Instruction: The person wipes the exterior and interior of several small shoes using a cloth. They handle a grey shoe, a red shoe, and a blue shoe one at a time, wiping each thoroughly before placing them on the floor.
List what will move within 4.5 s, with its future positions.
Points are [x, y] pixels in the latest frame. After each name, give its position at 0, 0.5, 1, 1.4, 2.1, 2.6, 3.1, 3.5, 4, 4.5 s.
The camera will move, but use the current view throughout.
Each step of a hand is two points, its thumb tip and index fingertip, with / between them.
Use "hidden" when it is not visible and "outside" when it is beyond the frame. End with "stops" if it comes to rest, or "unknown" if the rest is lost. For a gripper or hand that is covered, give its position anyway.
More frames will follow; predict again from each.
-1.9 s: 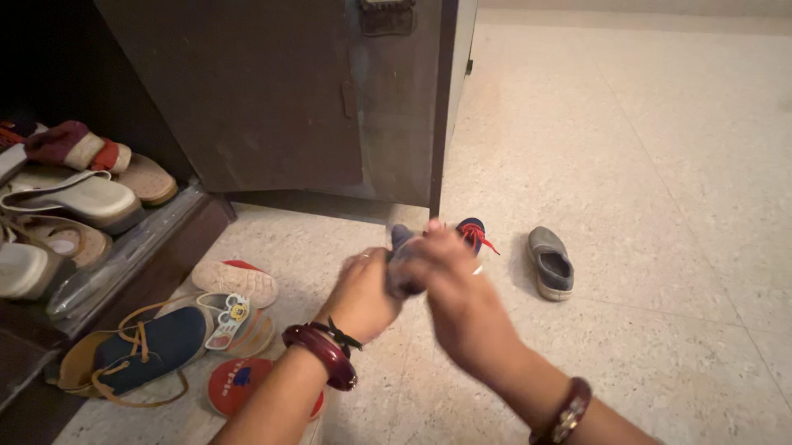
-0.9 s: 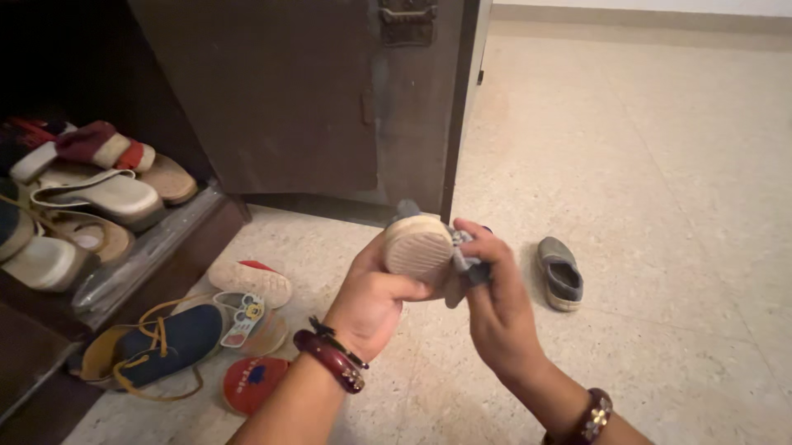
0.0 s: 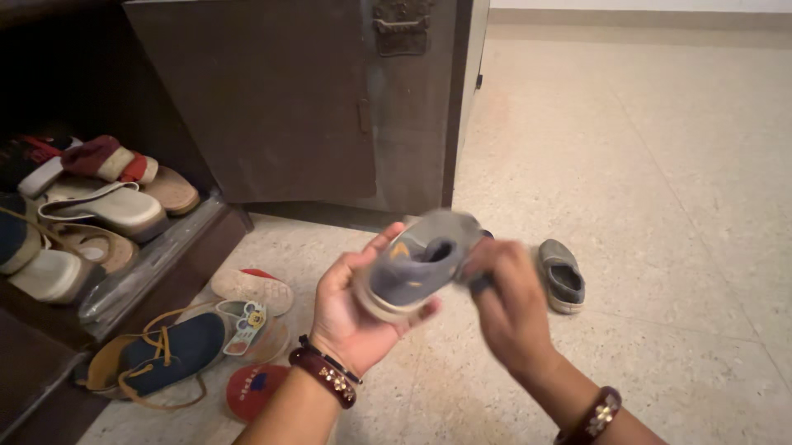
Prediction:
grey slip-on shoe with yellow logo: [416, 263] [427, 288] [431, 303] [436, 293] [429, 290] [413, 262] [435, 279] [416, 286] [416, 308] [419, 314]
grey patterned cloth: [476, 274] [444, 283] [436, 259] [499, 219] [483, 233] [467, 263] [470, 255] [462, 256] [457, 228] [462, 241]
left hand: [365, 246]/[397, 225] [402, 250]/[436, 241] [414, 263]/[440, 248] [415, 257]/[440, 246] [401, 252]/[429, 246] [378, 246]/[401, 243] [415, 256]/[430, 241] [404, 284]/[421, 259] [419, 294]/[433, 270] [419, 278]/[439, 273]
right hand: [477, 274]/[468, 264] [456, 276]/[436, 269] [458, 301]/[432, 260] [492, 250]/[485, 218] [493, 260]/[479, 240] [464, 283]/[468, 260] [461, 278]/[471, 255] [458, 290]/[462, 250] [462, 262]/[448, 225] [473, 269]/[461, 239]

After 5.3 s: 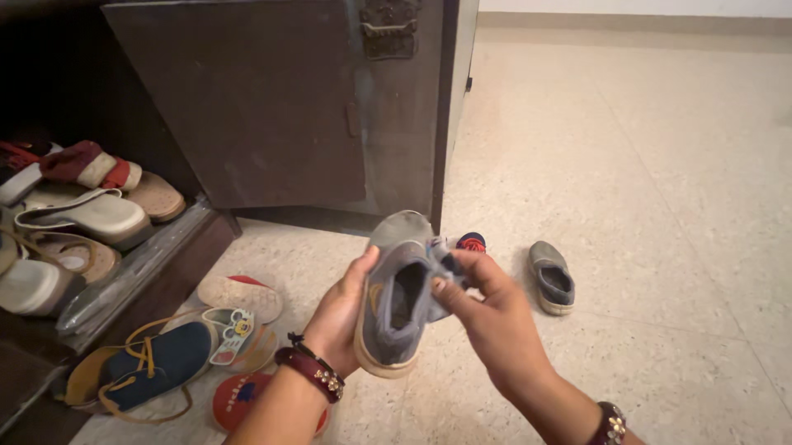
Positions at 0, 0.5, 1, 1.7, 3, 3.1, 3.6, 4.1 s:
grey slip-on shoe with yellow logo: [396, 294] [346, 275] [394, 286] [406, 297] [376, 284] [397, 294] [341, 269] [401, 267]
grey patterned cloth: [442, 274] [392, 322] [436, 289] [422, 293] [421, 293] [450, 262] [397, 345] [443, 309]
left hand: [370, 245]/[410, 262] [306, 255]/[344, 250] [374, 244]/[387, 241] [383, 246]/[413, 248] [335, 248]/[380, 253] [360, 246]/[404, 260] [288, 242]/[333, 238] [376, 242]/[397, 225]
right hand: [436, 284]/[432, 265] [406, 348]/[382, 325] [445, 300]/[435, 267] [431, 316]/[413, 285] [429, 300]/[423, 271] [454, 278]/[449, 250] [410, 352]/[387, 330] [462, 297]/[425, 281]

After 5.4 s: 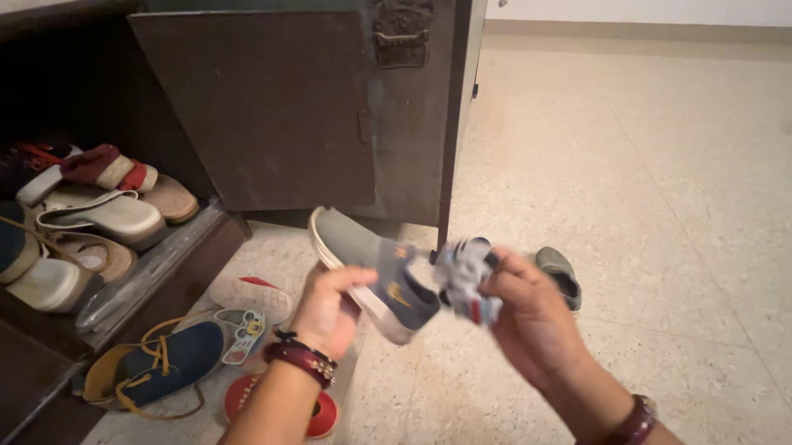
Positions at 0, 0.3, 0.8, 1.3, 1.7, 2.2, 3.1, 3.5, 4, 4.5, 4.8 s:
grey slip-on shoe with yellow logo: [376, 272] [381, 266] [381, 278] [427, 324] [414, 325] [361, 290] [378, 278] [430, 328] [426, 327] [417, 290] [415, 287]
grey patterned cloth: [465, 279] [400, 303] [444, 273] [457, 261] [460, 264] [408, 313] [381, 329] [462, 259] [473, 264] [460, 308] [459, 311]
left hand: [369, 271]/[371, 240] [390, 268]/[385, 245] [372, 252]/[378, 242] [413, 276]/[438, 271] [393, 262]/[429, 281] [319, 253]/[373, 256] [332, 248]/[376, 253] [402, 268]/[443, 278] [422, 286]/[435, 281] [394, 249]/[386, 236] [403, 274]/[393, 235]
right hand: [485, 285]/[461, 261] [428, 338]/[402, 310] [455, 299]/[445, 262] [469, 278]/[455, 244] [472, 273]/[462, 248] [423, 331]/[406, 308] [406, 358]/[384, 339] [467, 279]/[461, 243] [483, 267]/[472, 245] [453, 276]/[441, 269] [454, 279]/[439, 262]

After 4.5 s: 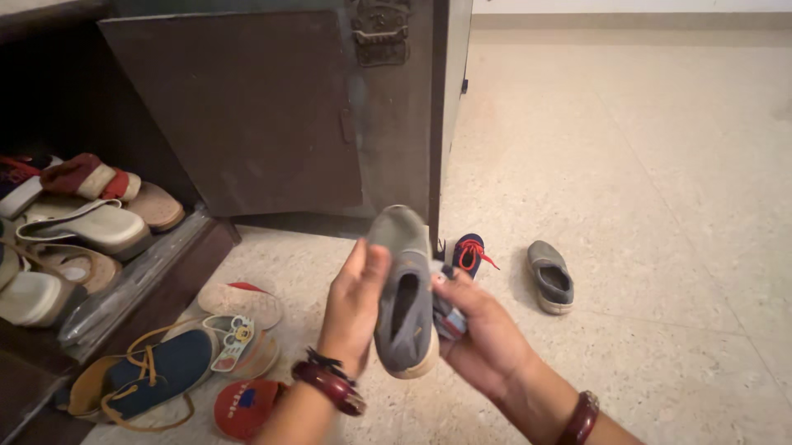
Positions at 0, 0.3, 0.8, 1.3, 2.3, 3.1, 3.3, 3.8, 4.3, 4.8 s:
grey slip-on shoe with yellow logo: [403, 292] [401, 289] [404, 282] [363, 247] [334, 231] [365, 281] [384, 300] [422, 299] [446, 289] [393, 296]
grey patterned cloth: [447, 309] [446, 311] [450, 276] [398, 240] [352, 261] [393, 274] [407, 279] [454, 286] [492, 317] [457, 314]
left hand: [378, 252]/[373, 238] [390, 276]/[379, 237] [358, 289]/[364, 246] [316, 300]/[299, 221] [307, 283]/[278, 235] [308, 236]/[265, 200] [382, 286]/[365, 232] [390, 299]/[390, 285] [418, 300]/[389, 244] [383, 312]/[344, 250]
right hand: [438, 277]/[427, 270] [439, 280]/[424, 263] [424, 303]/[417, 264] [381, 272]/[397, 233] [340, 281]/[357, 244] [376, 276]/[374, 276] [395, 279]/[375, 286] [437, 295]/[426, 288] [477, 284]/[448, 289] [410, 329]/[450, 309]

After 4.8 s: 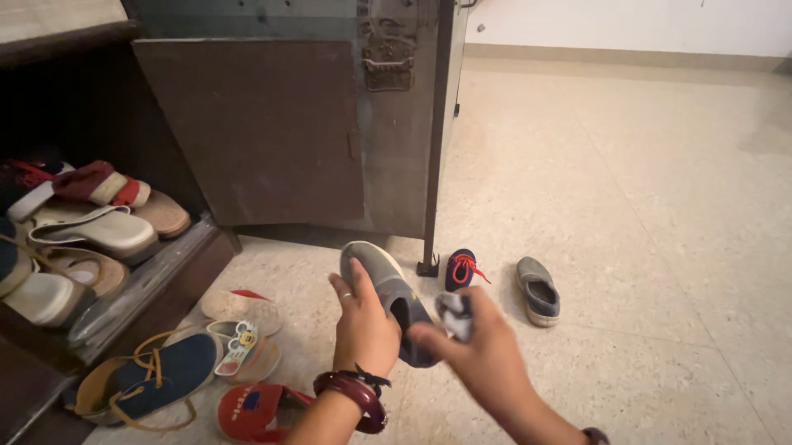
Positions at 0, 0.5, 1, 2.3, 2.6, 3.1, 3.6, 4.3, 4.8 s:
grey slip-on shoe with yellow logo: [394, 300] [404, 299] [419, 301] [530, 284] [522, 280] [514, 280] [491, 268] [468, 264] [470, 268]
grey slip-on shoe: [537, 290] [537, 290] [537, 290] [537, 290] [537, 290] [549, 285] [520, 275] [494, 259] [506, 268]
grey patterned cloth: [454, 315] [450, 314] [469, 305] hidden hidden hidden hidden [558, 311] hidden
small navy shoe with red laces: [460, 271] [460, 271] [460, 271] [460, 271] [475, 270] [472, 270] [473, 262] [526, 261] [542, 278]
left hand: [384, 315]/[350, 256] [412, 320]/[368, 244] [392, 269]/[419, 269] [473, 286]/[468, 283] [482, 285]/[472, 280] [466, 294]/[464, 285] [473, 282]/[464, 280] [522, 280]/[517, 273] [526, 302]/[515, 279]
right hand: [412, 328]/[447, 312] [450, 325]/[452, 311] [442, 319]/[467, 297] [527, 304]/[531, 309] [524, 301]/[529, 303] [515, 314]/[528, 289] [484, 299]/[490, 294] [543, 290]/[542, 274] [534, 306]/[540, 279]

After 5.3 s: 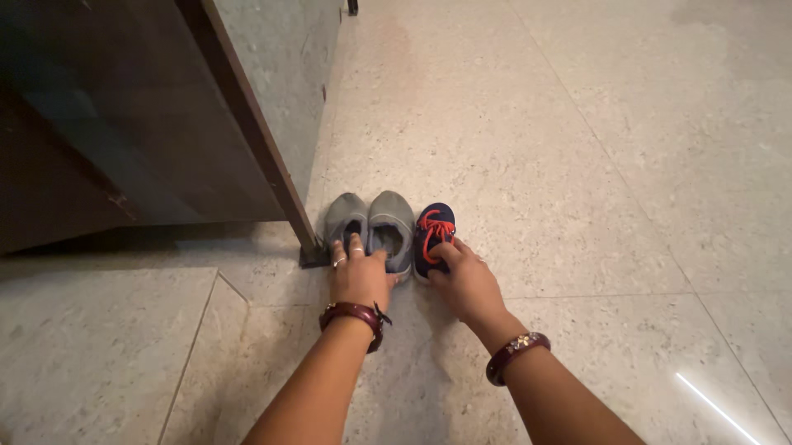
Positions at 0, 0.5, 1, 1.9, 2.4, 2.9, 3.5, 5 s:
grey slip-on shoe: [390, 232] [374, 226] stops
grey patterned cloth: hidden hidden hidden [329, 387] [330, 376] [290, 434] [255, 398] [251, 374]
small navy shoe with red laces: [434, 240] [434, 254] [313, 361] outside stops
small red shoe with cream sole: outside outside outside outside outside [250, 354] [176, 346] [217, 365]
left hand: [399, 279]/[385, 253] [369, 282]/[356, 235] [211, 336]/[182, 271] outside outside outside outside/[66, 326] [80, 365]/[174, 332]
right hand: [431, 275]/[435, 256] [434, 292]/[439, 280] [340, 385]/[340, 383] [319, 364]/[320, 343] [325, 369]/[325, 326] [291, 371]/[266, 349] [252, 420]/[245, 331] [229, 367]/[243, 322]

